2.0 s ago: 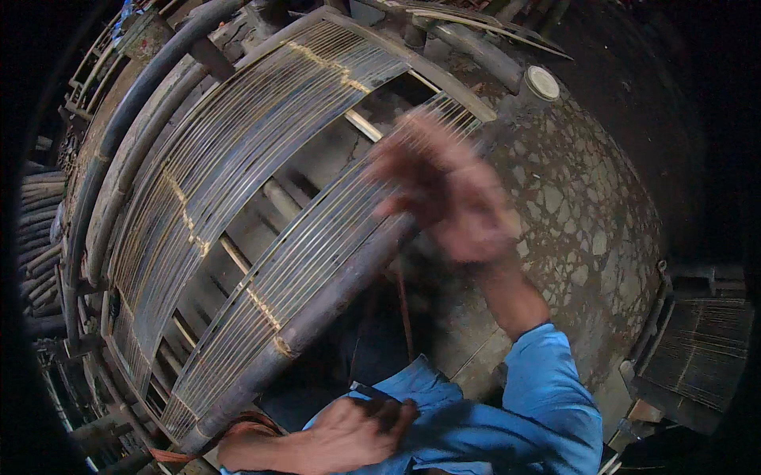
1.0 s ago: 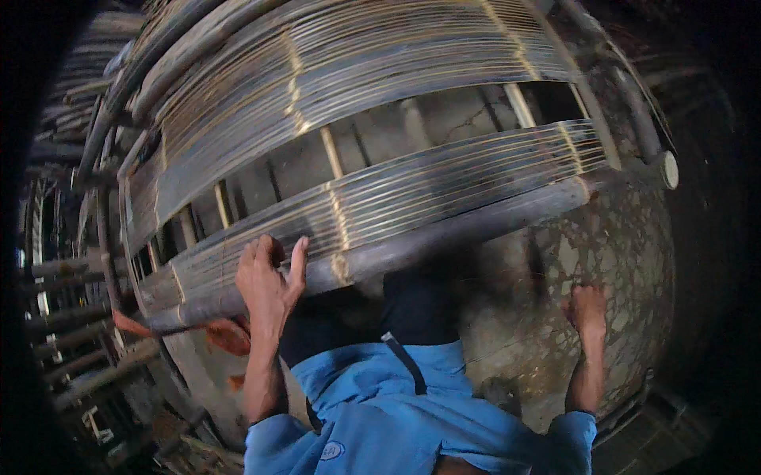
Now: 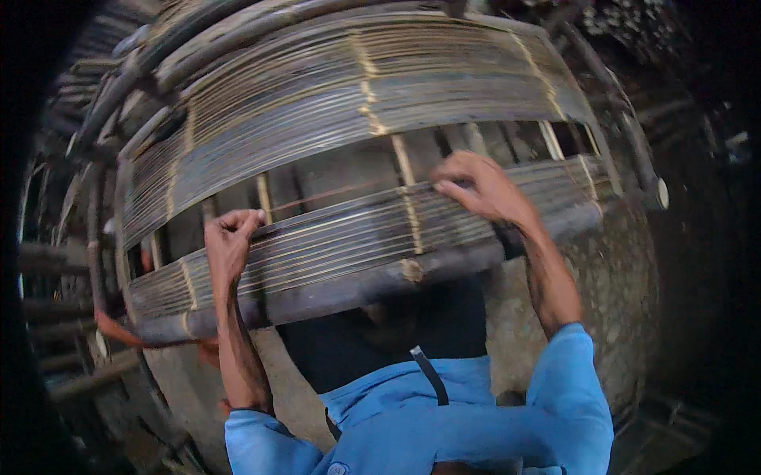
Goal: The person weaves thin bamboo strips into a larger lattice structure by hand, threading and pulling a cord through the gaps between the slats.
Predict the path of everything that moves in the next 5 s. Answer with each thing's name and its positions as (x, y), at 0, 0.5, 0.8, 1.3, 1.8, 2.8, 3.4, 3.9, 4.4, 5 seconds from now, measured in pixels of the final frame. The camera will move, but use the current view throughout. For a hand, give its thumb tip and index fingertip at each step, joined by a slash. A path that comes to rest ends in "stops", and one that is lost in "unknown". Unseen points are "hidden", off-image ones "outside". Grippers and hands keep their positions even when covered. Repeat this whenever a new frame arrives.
thin orange cord: (333, 192) (427, 148) (448, 204) (350, 308) (365, 288) (401, 352) hidden hidden hidden hidden
thin orange cord: hidden (267, 265) (267, 265) (267, 265) (267, 265) (267, 265) (299, 287) (249, 284) (303, 222) (294, 229)
left hand: (270, 216)/(274, 218) (417, 179)/(409, 178) (450, 230)/(451, 204) (312, 404)/(310, 417) (367, 324)/(369, 316) (401, 420)/(386, 424) (267, 299)/(250, 313) (188, 364)/(198, 360) (252, 211)/(256, 201) (274, 232)/(263, 192)
right hand: (442, 190)/(439, 175) (435, 176)/(438, 177) (456, 213)/(457, 207) (451, 189)/(457, 180) (436, 178)/(446, 179) (401, 332)/(431, 309) (377, 334)/(369, 316) (327, 201)/(337, 193) (292, 205)/(294, 190) (284, 194)/(288, 198)

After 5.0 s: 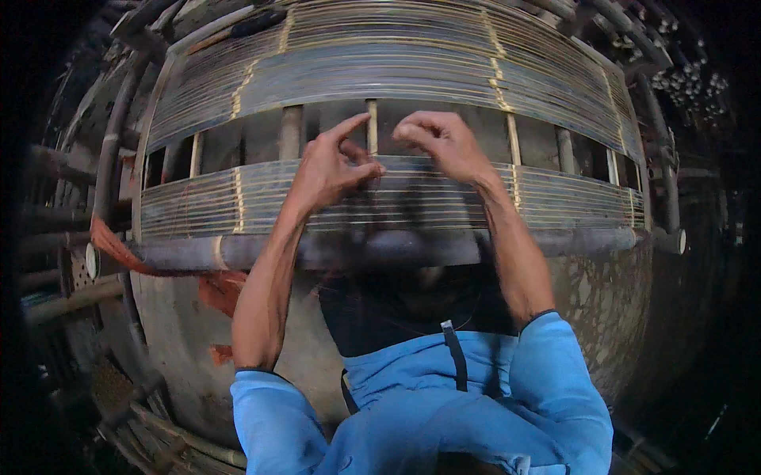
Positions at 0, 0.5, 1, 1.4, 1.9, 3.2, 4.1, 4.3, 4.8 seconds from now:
thin orange cord: (378, 172) (305, 233) (322, 249) (294, 233) (346, 271) hidden (380, 185) stops
thin orange cord: hidden hidden (192, 205) (192, 205) (192, 205) (192, 205) (112, 255) (169, 171) (205, 174)
left hand: (377, 167)/(370, 122) (243, 348)/(233, 354) (299, 281)/(306, 283) (205, 259)/(233, 300) (307, 335)/(302, 351) (190, 172)/(182, 181) (52, 305)/(52, 286) (135, 182)/(142, 170) (196, 163)/(191, 156)
right hand: (401, 130)/(398, 137) (404, 154)/(420, 166) (404, 155)/(422, 168) (407, 155)/(425, 169) (365, 226)/(389, 217) (240, 171)/(261, 167) (223, 158)/(235, 154) (214, 166)/(225, 157) (218, 154)/(226, 158)

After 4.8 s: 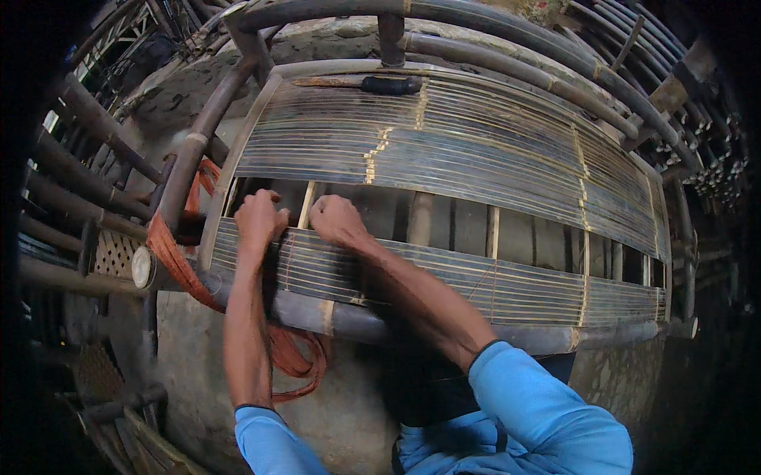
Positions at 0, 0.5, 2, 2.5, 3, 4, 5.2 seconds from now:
thin orange cord: (295, 226) (273, 254) (249, 266) (286, 264) (286, 264) hidden (276, 251)
long thin bamboo strip: hidden hidden (534, 219) (522, 219) (526, 230) (544, 232) (533, 254)
left hand: (282, 209)/(276, 199) (251, 286)/(242, 284) (175, 271)/(185, 291) (255, 263)/(221, 247) (378, 230)/(347, 191) (375, 217)/(353, 210) (267, 275)/(233, 272)
right hand: (314, 209)/(319, 215) (314, 227)/(315, 220) (340, 236)/(349, 235) (483, 204)/(495, 197) (492, 227)/(501, 225) (527, 235)/(538, 236) (555, 252)/(559, 259)

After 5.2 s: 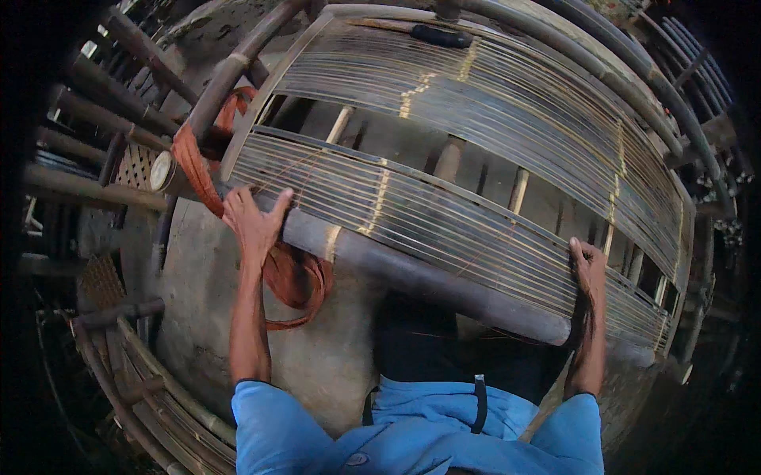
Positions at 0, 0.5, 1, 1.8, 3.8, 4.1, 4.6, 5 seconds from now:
thin orange cord: (490, 255) (490, 255) hidden hidden (482, 266) (484, 266) (516, 177) (510, 193)
thin orange cord: (297, 172) (252, 194) (318, 136) (331, 149) (311, 170) stops
left hand: (283, 193)/(250, 187) (178, 213)/(188, 221) (297, 116)/(301, 110) (333, 154)/(327, 111) (359, 260)/(339, 262) (476, 288)/(466, 282) (450, 171)/(441, 162) (499, 203)/(489, 193)
right hand: (576, 238)/(579, 248) (549, 207)/(551, 204) (365, 142)/(368, 124) (342, 137)/(341, 136) (570, 228)/(574, 228) (505, 262)/(518, 229) (531, 197)/(528, 199) (518, 203)/(514, 202)

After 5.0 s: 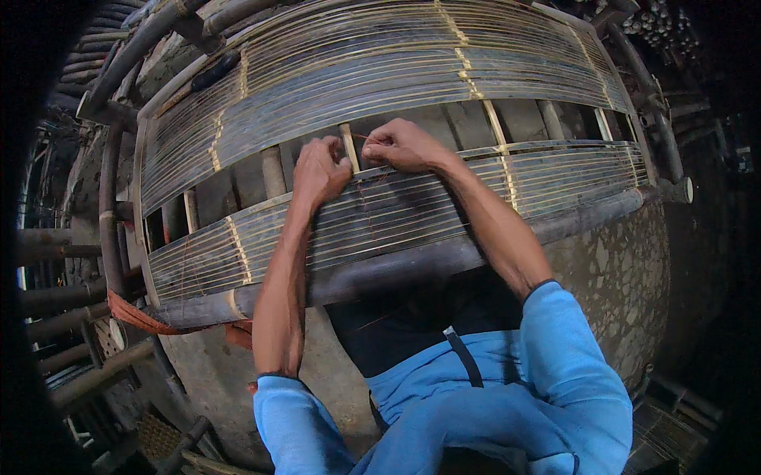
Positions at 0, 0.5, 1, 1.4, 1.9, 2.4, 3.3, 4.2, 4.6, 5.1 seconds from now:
thin orange cord: hidden hidden hidden hidden hidden (497, 214) (494, 130) (500, 360) hidden hidden
thin orange cord: (360, 148) (287, 293) (287, 347) (297, 346) (371, 224) (371, 224) (371, 224) hidden hidden hidden
left hand: (351, 168)/(339, 165) (276, 341)/(276, 344) outside outside (210, 383)/(208, 383) (493, 239)/(480, 217) (492, 140)/(484, 137) (468, 456)/(457, 443) (534, 303)/(501, 288) (620, 189)/(616, 171)
right hand: (361, 157)/(363, 157) (378, 156)/(379, 154) (389, 164)/(407, 167) (339, 250)/(344, 231) (444, 233)/(423, 213) (509, 213)/(510, 200) (506, 144)/(503, 140) (501, 326)/(523, 313) (613, 177)/(625, 168) (627, 168)/(619, 163)

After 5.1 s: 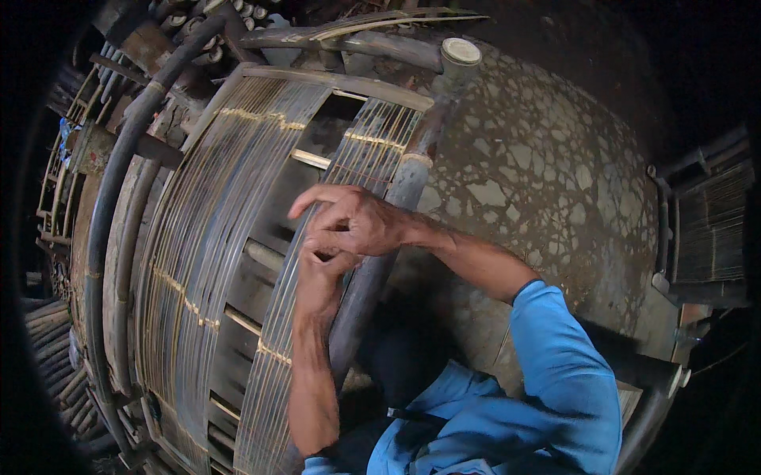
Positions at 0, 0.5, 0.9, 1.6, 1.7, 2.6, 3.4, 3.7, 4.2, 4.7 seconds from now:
thin orange cord: (327, 235) (304, 203) (338, 158) (377, 176) (361, 175) (361, 175) (361, 175) (361, 175) (322, 209) (327, 170)
long thin bamboo strip: hidden hidden hidden hidden (216, 334) (213, 344) (244, 368) (247, 356) (241, 367) (241, 367)
left hand: (350, 246)/(339, 221) (279, 240)/(275, 248) (333, 172)/(335, 175) (350, 274)/(343, 261) (345, 321)/(334, 318) (231, 326)/(219, 324) (247, 345)/(243, 348) (257, 334)/(252, 334) (307, 236)/(313, 225) (307, 183)/(301, 187)
right hand: (319, 235)/(316, 233) (331, 159)/(349, 161) (340, 157)/(351, 162) (372, 252)/(379, 244) (373, 277)/(384, 265) (378, 259)/(379, 250) (361, 210)/(364, 194) (375, 201)/(383, 184) (315, 194)/(310, 192) (325, 150)/(319, 151)

